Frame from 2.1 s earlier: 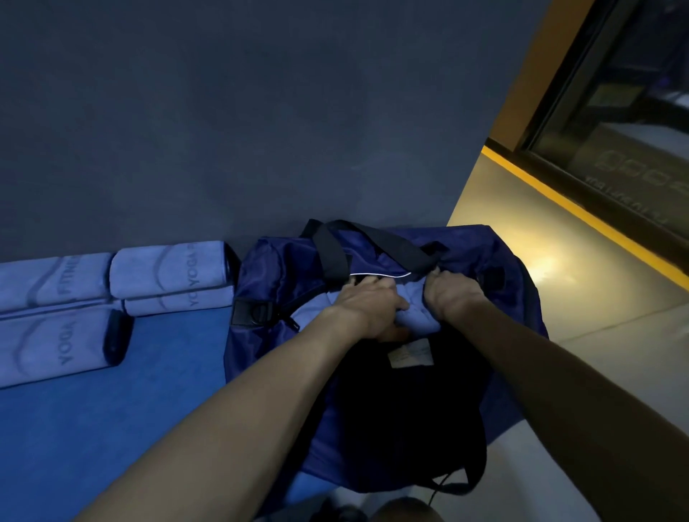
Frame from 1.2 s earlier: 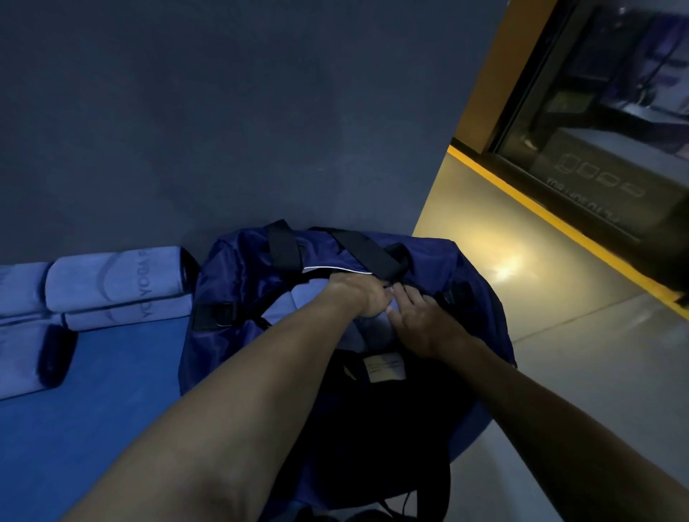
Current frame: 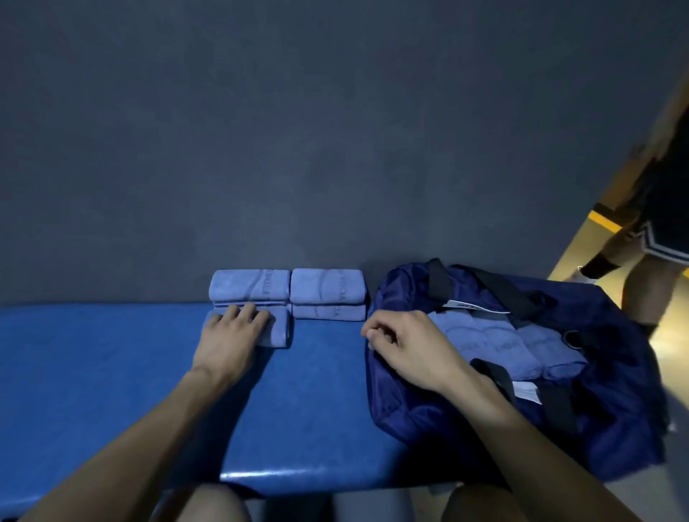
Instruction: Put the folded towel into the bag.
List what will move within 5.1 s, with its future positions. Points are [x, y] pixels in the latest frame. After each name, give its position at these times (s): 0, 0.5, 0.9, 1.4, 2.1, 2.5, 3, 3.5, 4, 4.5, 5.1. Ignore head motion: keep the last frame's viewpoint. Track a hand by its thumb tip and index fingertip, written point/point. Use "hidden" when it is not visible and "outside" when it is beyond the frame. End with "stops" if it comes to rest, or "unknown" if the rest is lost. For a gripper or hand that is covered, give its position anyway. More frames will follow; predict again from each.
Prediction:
navy duffel bag: [517, 371] [517, 371] [517, 371] [516, 380] [510, 382] [515, 379] [502, 371] [499, 374] [497, 379] stops
folded blue towel: [253, 326] [424, 275] [505, 314] [493, 359] [465, 342] [465, 356] [428, 314] [391, 339] [390, 325] [390, 323] [387, 328]
left hand: [235, 362]/[254, 328] [405, 289]/[426, 258] [452, 298]/[487, 284] [418, 354]/[411, 356] [403, 366]/[392, 362] [412, 347]/[411, 340] [392, 335]/[392, 329] [376, 342]/[377, 337] [382, 341]/[370, 336] [383, 358]/[385, 342] [370, 365]/[381, 350]
right hand: [372, 332]/[366, 340] [401, 302]/[379, 299] [509, 293]/[486, 303] [488, 346]/[494, 350] [466, 330]/[461, 343] [445, 347]/[458, 349] [421, 293]/[427, 294] [381, 320]/[390, 322] [385, 332]/[382, 309] [383, 340]/[397, 328] [384, 340]/[397, 329]

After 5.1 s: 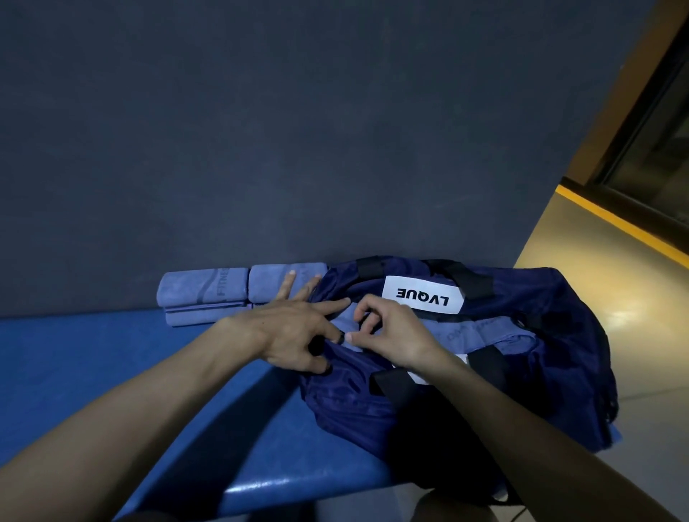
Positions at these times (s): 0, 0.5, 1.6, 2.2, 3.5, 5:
folded blue towel: [282, 281] [293, 278] [454, 338] [395, 331] [394, 337] [394, 337]
folded blue towel: [289, 302] [289, 302] [289, 302] [289, 302] [287, 296] [428, 322]
left hand: [330, 365]/[343, 347] [286, 301]/[292, 273] [386, 299]/[397, 296] [369, 365]/[361, 297] [285, 299]/[298, 283] [401, 354]/[396, 294]
right hand: [345, 337]/[359, 324] [363, 311]/[354, 307] [449, 316]/[431, 331] [387, 305]/[383, 315] [386, 334]/[381, 326] [428, 306]/[421, 305]

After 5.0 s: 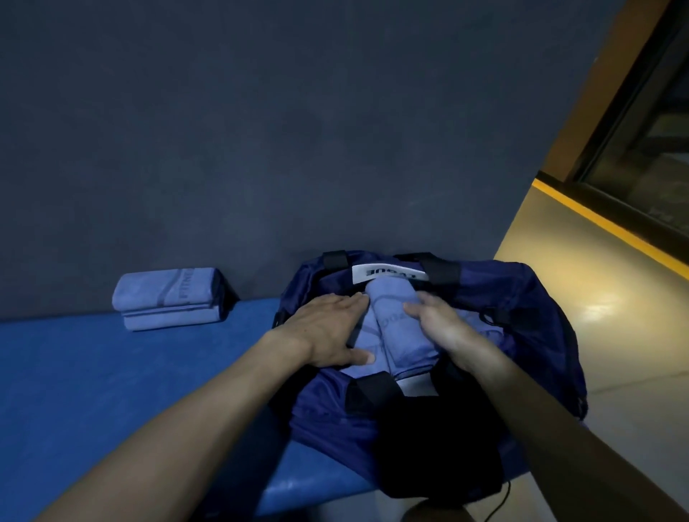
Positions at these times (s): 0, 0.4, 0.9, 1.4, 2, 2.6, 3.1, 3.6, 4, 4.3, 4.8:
folded blue towel: [402, 323] [393, 324] [363, 333] [363, 333] [363, 333] hidden hidden hidden hidden hidden hidden
folded blue towel: [167, 288] [167, 288] [167, 288] [175, 283] [311, 214] [481, 256] [475, 334] [448, 323] [438, 314] [443, 324] [435, 318]
left hand: [373, 356]/[369, 294] [376, 351]/[378, 307] [208, 303]/[221, 276] [178, 297]/[186, 273] [288, 217]/[268, 205] [445, 295]/[455, 276] [415, 331]/[415, 299] [406, 341]/[409, 268] stops
right hand: [402, 305]/[396, 305] [406, 317]/[423, 298] [379, 303]/[370, 307] [359, 308]/[352, 313] [356, 275]/[348, 264] [449, 247]/[426, 254] [440, 307]/[441, 316] [446, 296]/[453, 292] [424, 284]/[428, 293] [436, 298]/[443, 311] [432, 308]/[447, 302]

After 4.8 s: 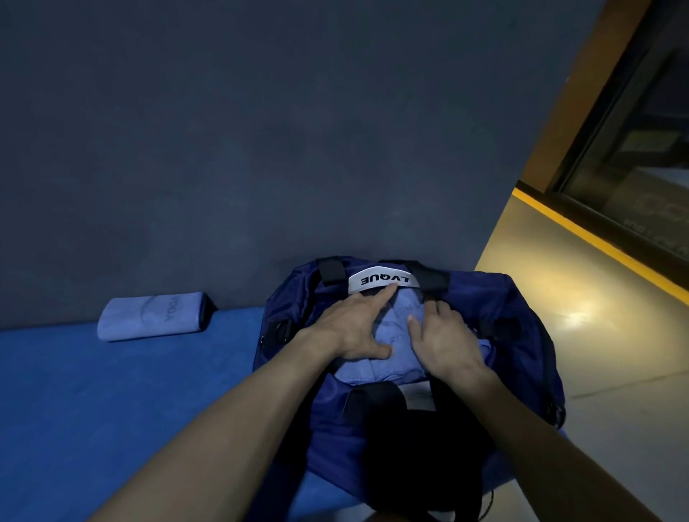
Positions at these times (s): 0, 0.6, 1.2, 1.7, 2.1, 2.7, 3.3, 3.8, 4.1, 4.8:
folded blue towel: [153, 316] [153, 316] [156, 313] [287, 256] [482, 365] [516, 333] [494, 341] [463, 326] [453, 310] [454, 316]
left hand: [390, 351]/[393, 280] [303, 291]/[331, 273] [150, 329]/[155, 305] [278, 279]/[280, 246] [418, 332]/[429, 303] [462, 356]/[464, 339] [456, 339]/[453, 342] [430, 335]/[433, 269] [433, 338]/[438, 260] [431, 337]/[439, 269]
right hand: [413, 317]/[428, 311] [409, 330]/[407, 310] [292, 298]/[285, 303] [322, 298]/[292, 322] [472, 349]/[454, 356] [516, 322]/[517, 341] [494, 336]/[504, 341] [455, 306]/[445, 294] [466, 298]/[469, 285] [462, 301]/[462, 303]

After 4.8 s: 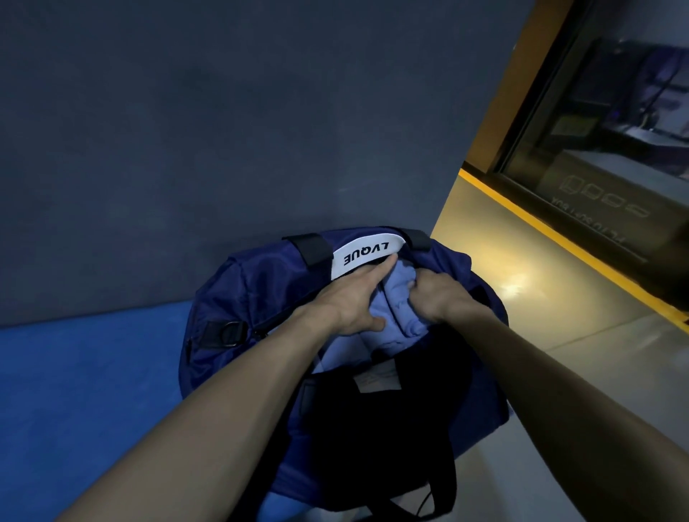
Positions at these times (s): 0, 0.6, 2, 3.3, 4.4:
navy duffel bag: [347, 366] [347, 366] [362, 372] [375, 420] outside
folded blue towel: [405, 299] [403, 307] [417, 312] [417, 312] hidden
left hand: [383, 322]/[390, 250] [381, 323]/[391, 251] [377, 320]/[388, 281] [274, 340]/[242, 330] outside
right hand: [413, 282]/[414, 284] [406, 300]/[411, 275] [467, 299]/[468, 276] [416, 349]/[472, 354] [112, 312]/[167, 311]

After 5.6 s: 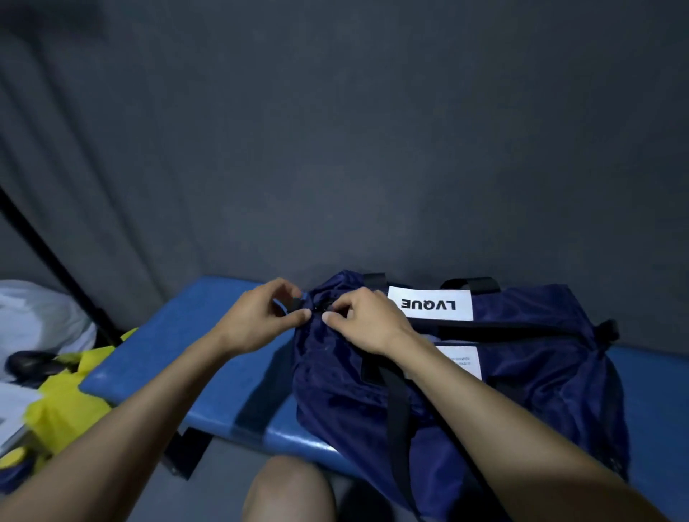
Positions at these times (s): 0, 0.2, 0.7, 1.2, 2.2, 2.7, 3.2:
navy duffel bag: [458, 382] [459, 384] [440, 383] [444, 383] [450, 392] [458, 402] [458, 403]
left hand: [309, 312]/[299, 301] [306, 306]/[297, 319] [298, 274]/[283, 295] [348, 276]/[332, 283] [338, 337]/[304, 368] [315, 321]/[296, 341] [391, 383]/[379, 345]
right hand: [322, 315]/[330, 315] [317, 316]/[329, 322] [431, 294]/[455, 305] [558, 282]/[597, 300] [541, 397]/[605, 423] [606, 401]/[649, 410] [527, 377]/[531, 356]

